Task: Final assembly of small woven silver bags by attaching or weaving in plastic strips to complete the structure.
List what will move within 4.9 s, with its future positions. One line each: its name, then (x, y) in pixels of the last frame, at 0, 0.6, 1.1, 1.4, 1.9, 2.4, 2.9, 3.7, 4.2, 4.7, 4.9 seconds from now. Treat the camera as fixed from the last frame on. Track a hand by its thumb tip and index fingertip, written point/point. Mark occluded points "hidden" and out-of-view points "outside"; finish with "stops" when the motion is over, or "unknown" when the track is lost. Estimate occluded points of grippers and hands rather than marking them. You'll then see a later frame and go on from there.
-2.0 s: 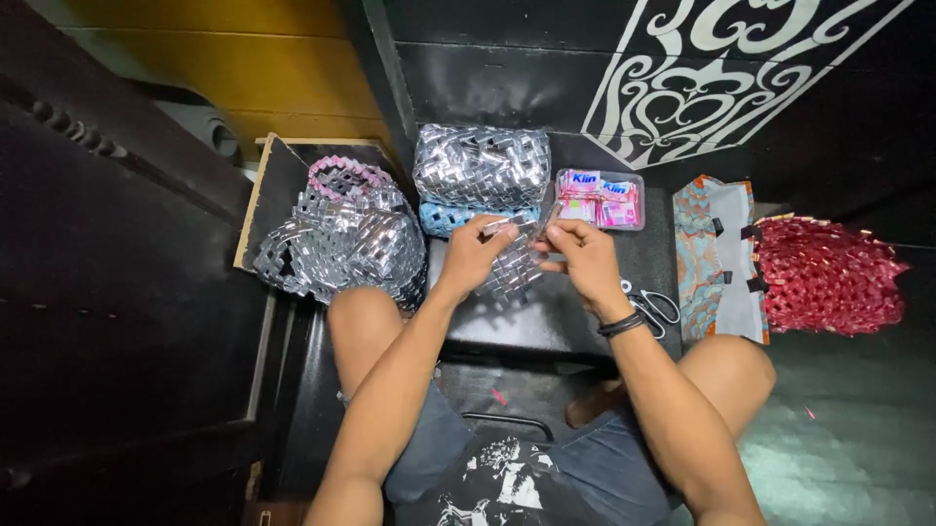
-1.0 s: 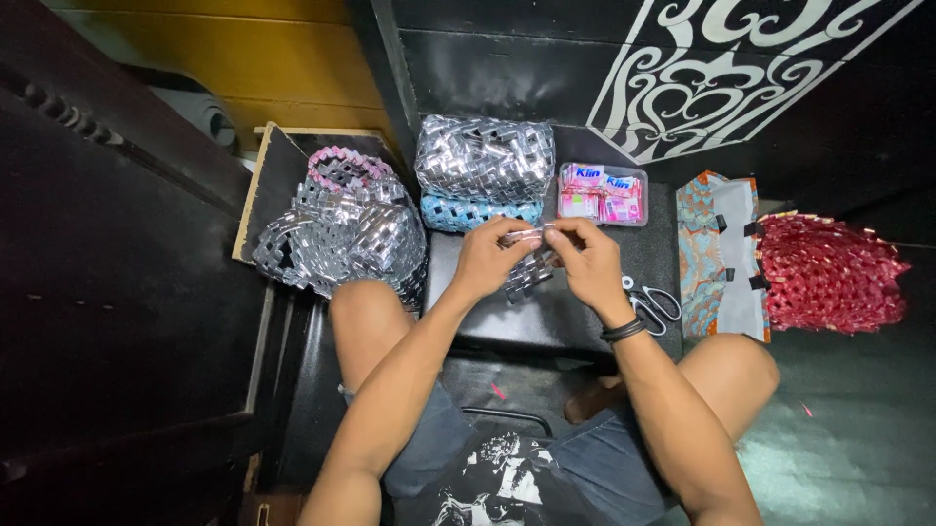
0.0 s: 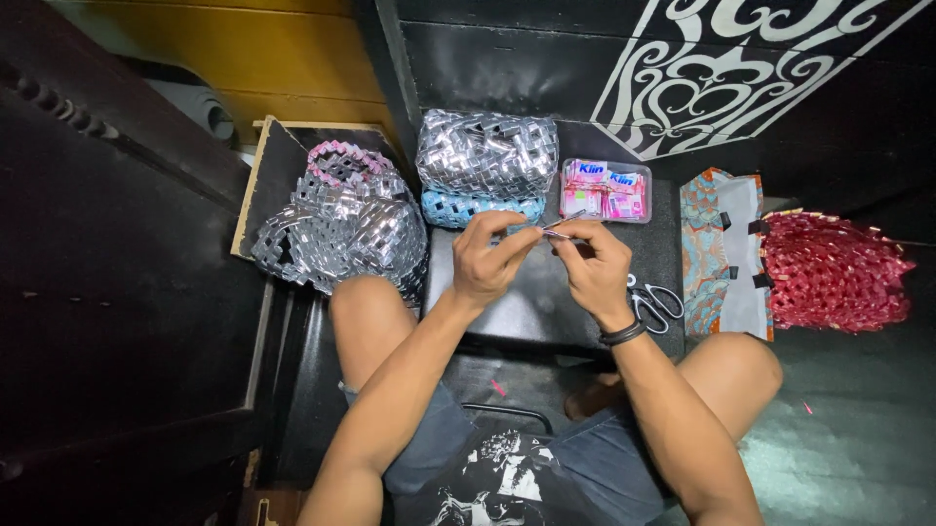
small woven silver panel: (538, 241) (537, 253) (535, 263) (535, 268) (536, 266) (546, 274) (551, 275) (550, 265) stops
left hand: (537, 230)/(540, 228) (534, 236)/(536, 233) (536, 234)/(536, 231) (534, 228)/(537, 226) (533, 227)/(534, 225) (538, 235)/(538, 233) (543, 235)/(542, 219) (540, 239)/(533, 222) (543, 243)/(542, 227) (547, 255)/(548, 241) (548, 253)/(541, 238)

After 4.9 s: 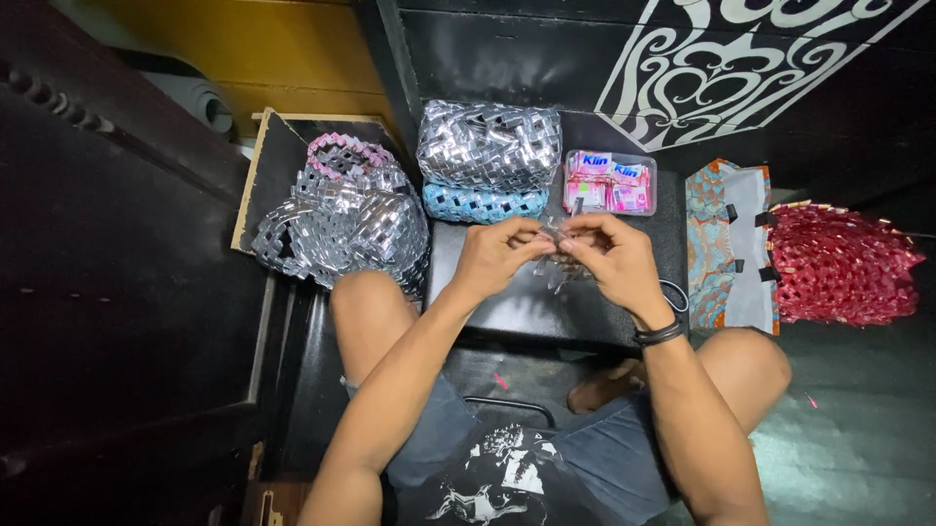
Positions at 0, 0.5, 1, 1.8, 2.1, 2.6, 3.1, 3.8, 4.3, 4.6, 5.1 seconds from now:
small woven silver panel: (556, 257) (557, 268) (549, 257) (543, 248) (543, 260) (541, 260) (540, 257) (549, 263) (554, 280) stops
left hand: (552, 248)/(545, 232) (552, 252)/(541, 246) (541, 239)/(538, 234) (556, 244)/(532, 210) (549, 245)/(539, 214) (531, 215)/(535, 227) (518, 210)/(523, 220) (537, 221)/(542, 225) (550, 229)/(557, 237) (551, 231)/(558, 240) (538, 228)/(547, 238)
right hand: (562, 246)/(565, 226) (562, 247)/(567, 224) (571, 234)/(571, 229) (571, 228)/(569, 235) (580, 225)/(581, 232) (567, 230)/(567, 244) (562, 232)/(564, 248) (575, 220)/(579, 225) (575, 214)/(578, 225) (581, 209)/(583, 222) (573, 220)/(582, 223)

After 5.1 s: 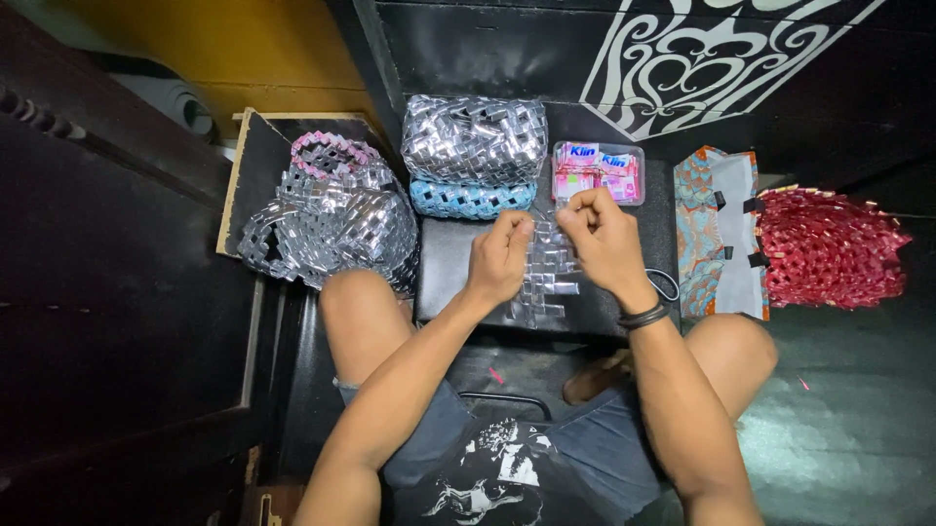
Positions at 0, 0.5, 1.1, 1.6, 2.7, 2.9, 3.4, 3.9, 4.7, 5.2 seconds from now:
left hand: (525, 222)/(534, 232) (516, 208)/(517, 225) (510, 206)/(515, 226) (547, 245)/(535, 234) (536, 235)/(531, 220) (541, 237)/(520, 189) (556, 248)/(542, 225) (530, 216)/(532, 234) (551, 241)/(536, 204) (542, 231)/(532, 208)
right hand: (559, 213)/(569, 215) (549, 235)/(558, 248) (552, 227)/(560, 239) (553, 226)/(556, 238) (547, 231)/(547, 239) (557, 226)/(556, 234) (562, 227)/(564, 242) (561, 222)/(566, 237) (561, 217)/(561, 231) (563, 218)/(565, 227)

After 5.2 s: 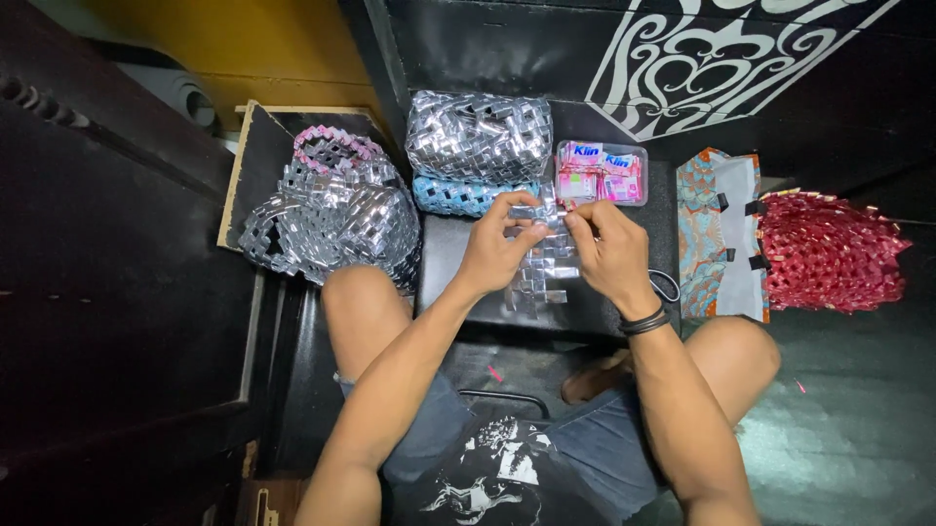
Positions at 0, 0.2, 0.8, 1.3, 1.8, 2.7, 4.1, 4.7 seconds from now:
small woven silver panel: (544, 259) (544, 258) (546, 282) (545, 285) (556, 279) (556, 266) (540, 250) (436, 216)
left hand: (546, 227)/(537, 204) (547, 233)/(538, 220) (557, 241)/(554, 244) (558, 241)/(556, 246) (551, 229)/(545, 247) (548, 236)/(549, 220) (543, 229)/(531, 217) (435, 173)/(428, 169)
right hand: (569, 215)/(570, 223) (572, 214)/(577, 216) (561, 206)/(573, 226) (565, 201)/(568, 219) (568, 202)/(570, 215) (571, 206)/(576, 214) (554, 222)/(557, 220) (515, 154)/(516, 145)

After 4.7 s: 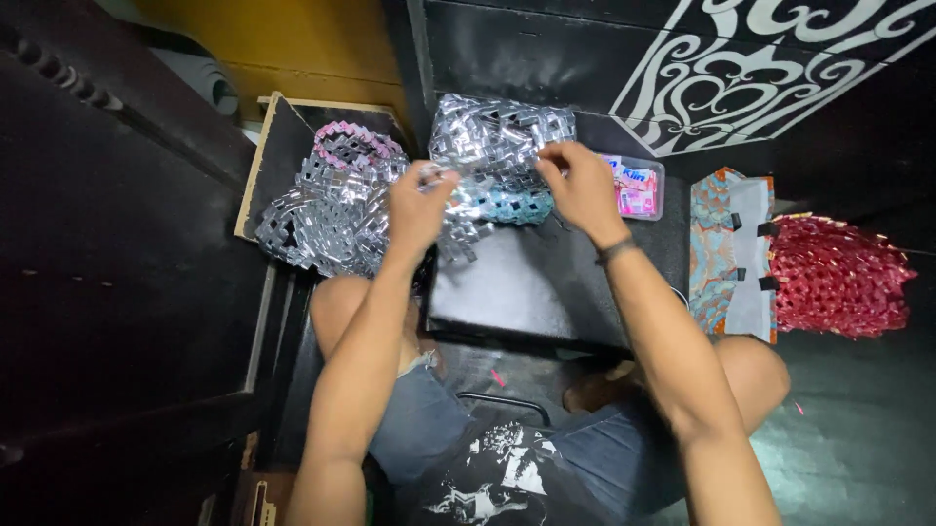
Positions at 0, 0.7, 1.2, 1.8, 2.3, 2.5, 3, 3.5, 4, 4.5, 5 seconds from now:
small woven silver panel: (456, 222) (447, 202) (478, 206) (535, 237) (543, 245) (545, 246) (546, 254) (546, 259) (549, 254) (510, 268) (513, 283)
folded silver plastic strip: hidden (488, 126) (555, 153) (608, 204) (601, 210) (601, 213) (577, 221) (563, 232) (614, 222) (609, 215) (571, 222)
left hand: (458, 180)/(451, 176) (439, 170)/(434, 170) (484, 189)/(471, 164) (536, 213)/(528, 194) (546, 217)/(538, 201) (542, 216)/(537, 204) (553, 232)/(552, 217) (547, 248)/(552, 234) (543, 245)/(545, 234) (514, 264)/(519, 236) (568, 234)/(565, 212)
right hand: (538, 165)/(540, 157) (502, 128)/(497, 135) (560, 129)/(566, 107) (624, 190)/(612, 172) (616, 193)/(620, 179) (612, 197)/(618, 184) (569, 236)/(566, 218) (570, 226)/(568, 228) (621, 208)/(589, 186) (634, 205)/(642, 180) (595, 215)/(607, 205)

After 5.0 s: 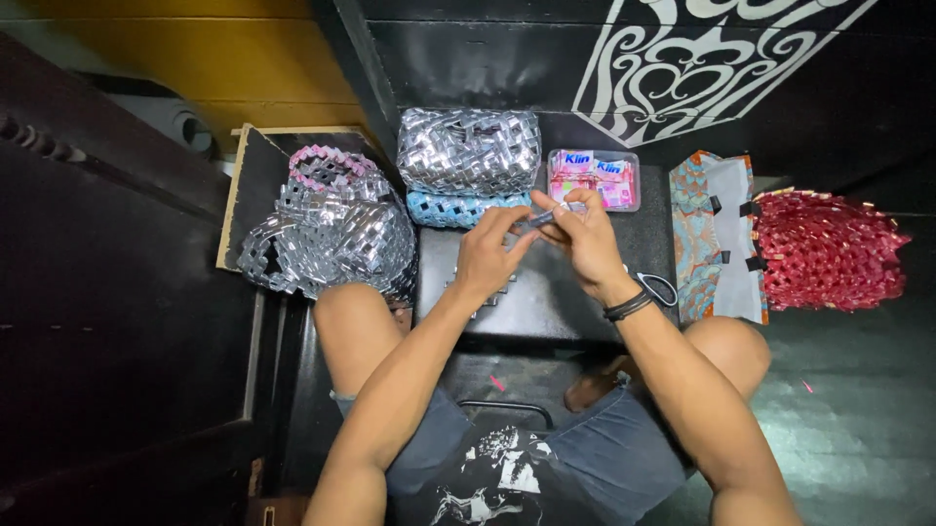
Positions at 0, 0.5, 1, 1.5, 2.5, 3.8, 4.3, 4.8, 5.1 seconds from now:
folded silver plastic strip: (538, 221) (531, 217) (528, 225) (527, 230) (541, 226) (526, 241) stops
left hand: (535, 233)/(530, 211) (519, 226)/(518, 210) (523, 235)/(522, 219) (526, 238)/(523, 228) (477, 267)/(473, 255) (524, 246)/(524, 233) (526, 247)/(521, 229) (527, 254)/(527, 231) (532, 255)/(528, 237)
right hand: (562, 211)/(572, 201) (540, 234)/(555, 210) (538, 238)/(545, 225) (537, 238)/(540, 229) (546, 251)/(547, 242) (538, 254)/(534, 246) (542, 249)/(544, 231) (543, 259)/(545, 242) (540, 260)/(545, 253)

